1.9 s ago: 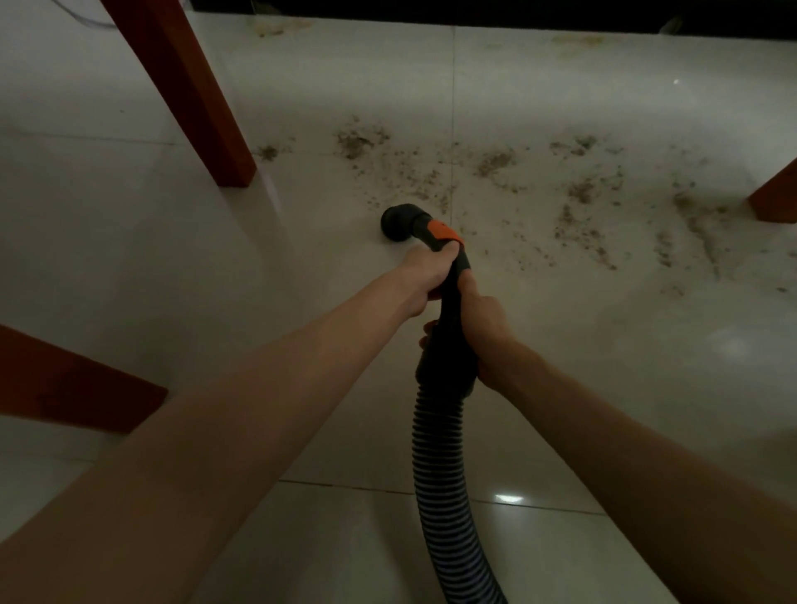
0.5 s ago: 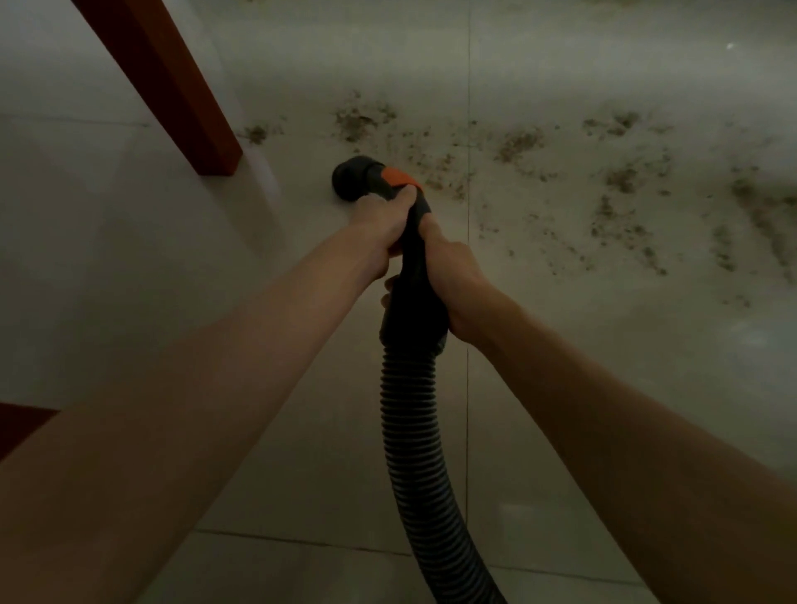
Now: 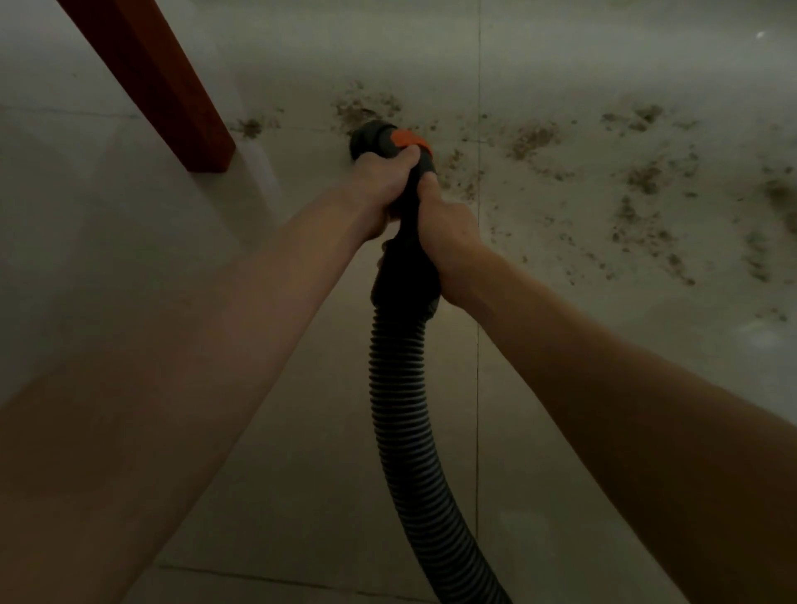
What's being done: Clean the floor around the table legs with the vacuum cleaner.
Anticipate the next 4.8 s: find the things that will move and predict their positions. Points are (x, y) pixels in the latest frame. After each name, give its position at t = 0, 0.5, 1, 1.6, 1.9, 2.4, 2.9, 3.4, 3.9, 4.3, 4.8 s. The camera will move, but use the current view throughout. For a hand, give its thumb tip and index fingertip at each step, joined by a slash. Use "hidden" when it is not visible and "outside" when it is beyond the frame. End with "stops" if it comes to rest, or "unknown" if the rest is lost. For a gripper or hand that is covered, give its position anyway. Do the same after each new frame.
black vacuum hose with orange-trimmed nozzle handle: (405, 284) (419, 280) (507, 306) (502, 275) (504, 287) (530, 346) (556, 387) (505, 446) (534, 481) (581, 469) (574, 406)
left hand: (414, 149)/(408, 173) (448, 145)/(437, 170) (516, 170)/(511, 187) (516, 144)/(499, 167) (534, 153)/(511, 179) (544, 202)/(521, 223) (598, 247)/(555, 252) (556, 258)/(557, 311) (620, 303)/(589, 336) (626, 293)/(583, 309) (635, 254)/(600, 289)
right hand: (416, 176)/(398, 226) (450, 178)/(425, 222) (523, 195)/(485, 230) (516, 169)/(486, 207) (534, 182)/(508, 227) (560, 231)/(527, 283) (609, 317)/(550, 342) (564, 372)/(528, 401) (631, 388)/(573, 420) (649, 375)/(590, 409) (644, 316)/(594, 350)

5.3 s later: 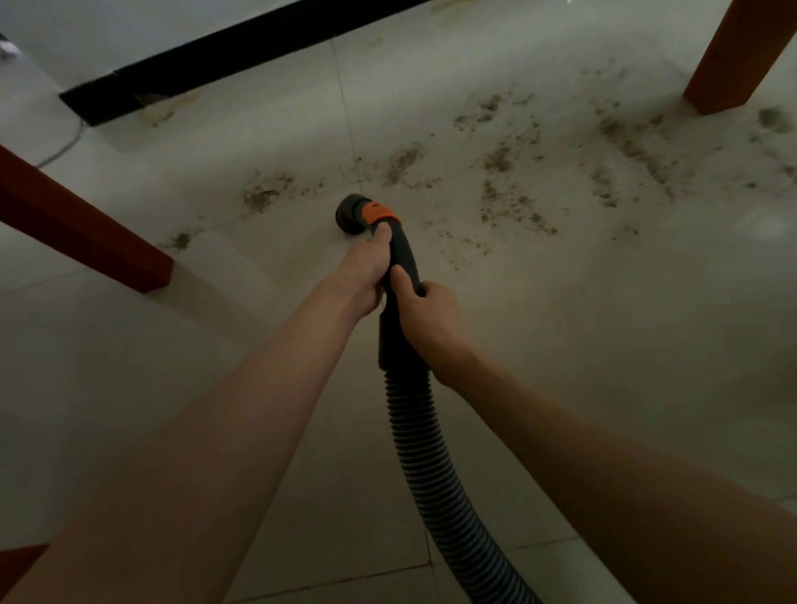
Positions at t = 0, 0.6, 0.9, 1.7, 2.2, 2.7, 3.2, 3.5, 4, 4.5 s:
black vacuum hose with orange-trimmed nozzle handle: (400, 345) (394, 332) (415, 386) (427, 321) (513, 410) (639, 411) (665, 417) (669, 432) (606, 378) (588, 352)
left hand: (386, 223)/(398, 250) (389, 217)/(400, 242) (411, 257)/(418, 278) (417, 214)/(411, 233) (458, 271)/(466, 285) (563, 256)/(563, 290) (592, 276)/(583, 297) (562, 284)/(560, 310) (542, 252)/(531, 274) (548, 225)/(547, 243)
right hand: (393, 262)/(393, 303) (396, 253)/(384, 293) (410, 305)/(396, 333) (419, 225)/(413, 272) (475, 307)/(477, 353) (579, 306)/(582, 350) (610, 310)/(607, 359) (596, 325)/(596, 378) (552, 275)/(549, 322) (557, 245)/(557, 297)

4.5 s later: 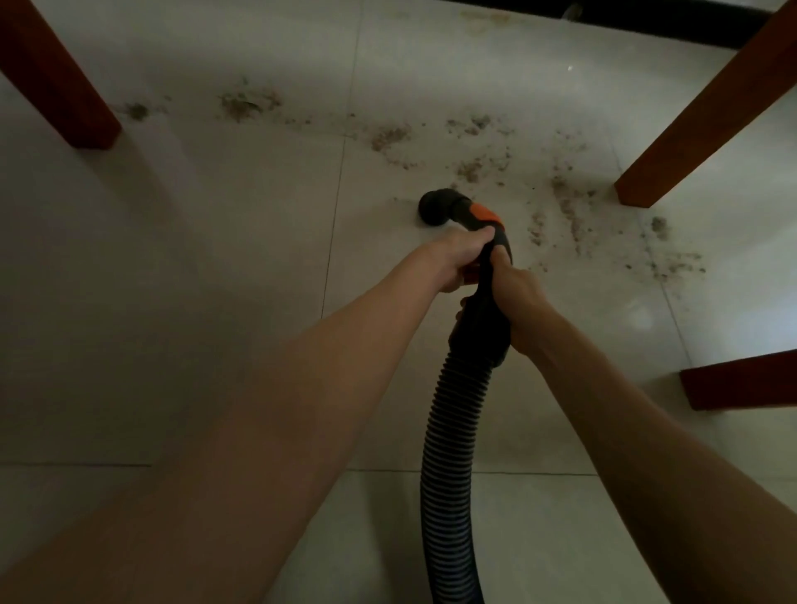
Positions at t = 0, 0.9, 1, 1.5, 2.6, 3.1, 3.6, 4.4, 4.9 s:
black vacuum hose with orange-trimmed nozzle handle: (479, 335) (478, 332) (477, 345) (542, 384) (542, 352) (530, 340) (516, 317) (504, 279) (489, 271)
left hand: (487, 231)/(481, 247) (455, 226)/(456, 237) (469, 233)/(470, 249) (519, 271)/(513, 285) (566, 252)/(554, 267) (542, 238)/(535, 256) (522, 217)/(515, 233) (524, 189)/(512, 205) (501, 181)/(494, 195)
right hand: (487, 247)/(474, 286) (462, 246)/(450, 279) (472, 257)/(459, 292) (528, 293)/(508, 327) (572, 270)/(548, 303) (546, 266)/(529, 285) (527, 242)/(511, 260) (530, 207)/(509, 232) (509, 196)/(495, 222)

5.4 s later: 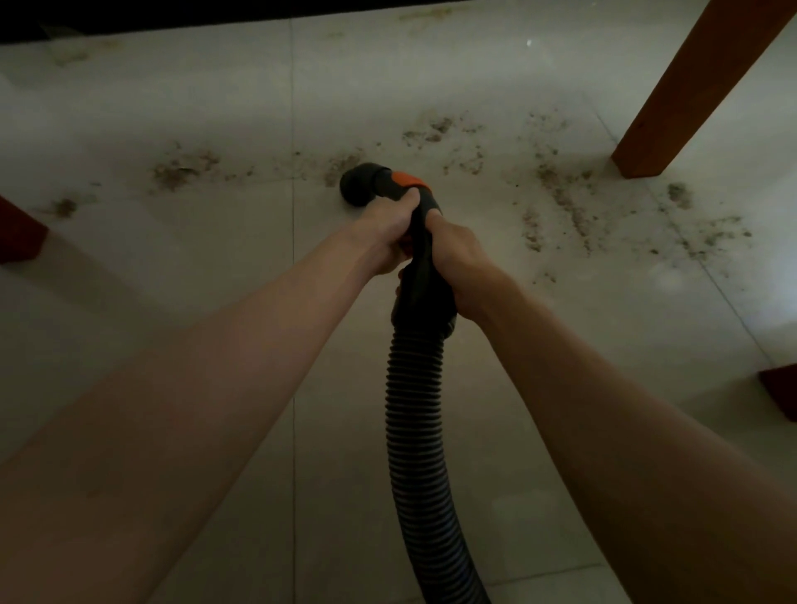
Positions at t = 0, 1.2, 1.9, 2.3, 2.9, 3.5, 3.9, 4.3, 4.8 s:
black vacuum hose with orange-trimmed nozzle handle: (423, 305) (725, 489) (674, 511) (538, 431) (517, 402) (529, 338) (526, 353) (536, 388) (578, 393)
left hand: (419, 193)/(422, 212) (761, 326)/(694, 342) (727, 344)/(689, 368) (594, 275)/(572, 310) (573, 249)/(556, 290) (605, 209)/(583, 249) (601, 220)/(583, 259) (619, 247)/(589, 282) (667, 253)/(635, 290)
right hand: (423, 215)/(411, 248) outside/(746, 409) (740, 389)/(668, 420) (614, 303)/(551, 346) (585, 283)/(540, 326) (607, 231)/(553, 272) (617, 248)/(559, 283) (646, 282)/(580, 314) (691, 286)/(617, 317)

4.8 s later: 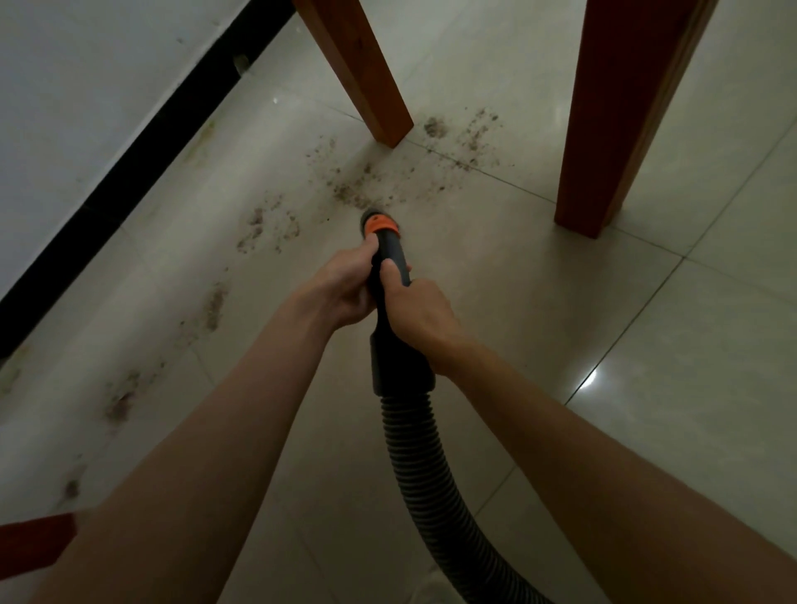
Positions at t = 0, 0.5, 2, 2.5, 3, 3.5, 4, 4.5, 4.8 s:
black vacuum hose with orange-trimmed nozzle handle: (400, 366) (397, 344) (358, 294) (370, 266) (381, 271) (390, 285) (393, 303) (398, 334) (395, 363)
left hand: (376, 236)/(398, 261) (369, 223)/(390, 245) (334, 195)/(354, 213) (357, 161)/(373, 183) (379, 155)/(398, 183) (399, 161)/(416, 194) (400, 179)/(411, 209) (410, 200)/(418, 227) (384, 236)/(397, 265)
right hand: (383, 259)/(387, 297) (372, 242)/(382, 278) (336, 206)/(342, 236) (358, 174)/(361, 207) (381, 175)/(379, 213) (399, 183)/(393, 220) (398, 200)/(393, 239) (409, 224)/(403, 268) (389, 255)/(390, 291)

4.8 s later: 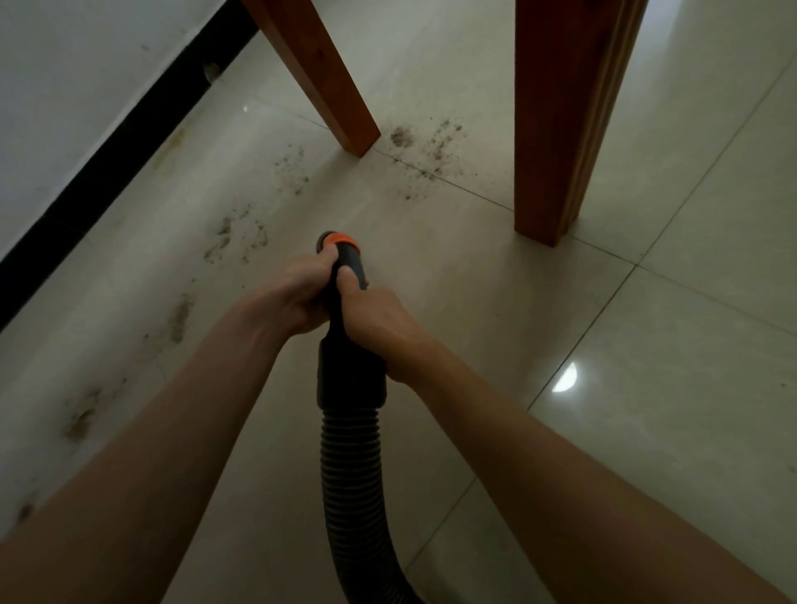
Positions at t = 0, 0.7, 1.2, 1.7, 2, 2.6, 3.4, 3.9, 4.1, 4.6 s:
black vacuum hose with orange-trimmed nozzle handle: (351, 375) (376, 395) (331, 465) (379, 438) (341, 498) (331, 541) (362, 404) (354, 328) (356, 308) (343, 250)
left hand: (339, 247)/(356, 275) (376, 251)/(398, 277) (320, 320)/(350, 336) (380, 288)/(401, 305) (345, 309)/(361, 340) (362, 340)/(376, 376) (381, 249)/(394, 283) (380, 182)/(389, 213) (382, 169)/(392, 200) (373, 127)/(374, 164)
right hand: (340, 266)/(346, 302) (377, 277)/(357, 326) (312, 344)/(318, 387) (378, 314)/(375, 351) (335, 367)/(334, 410) (347, 390)/(336, 429) (363, 301)/(364, 325) (368, 231)/(361, 269) (368, 213)/(362, 251) (347, 179)/(346, 219)

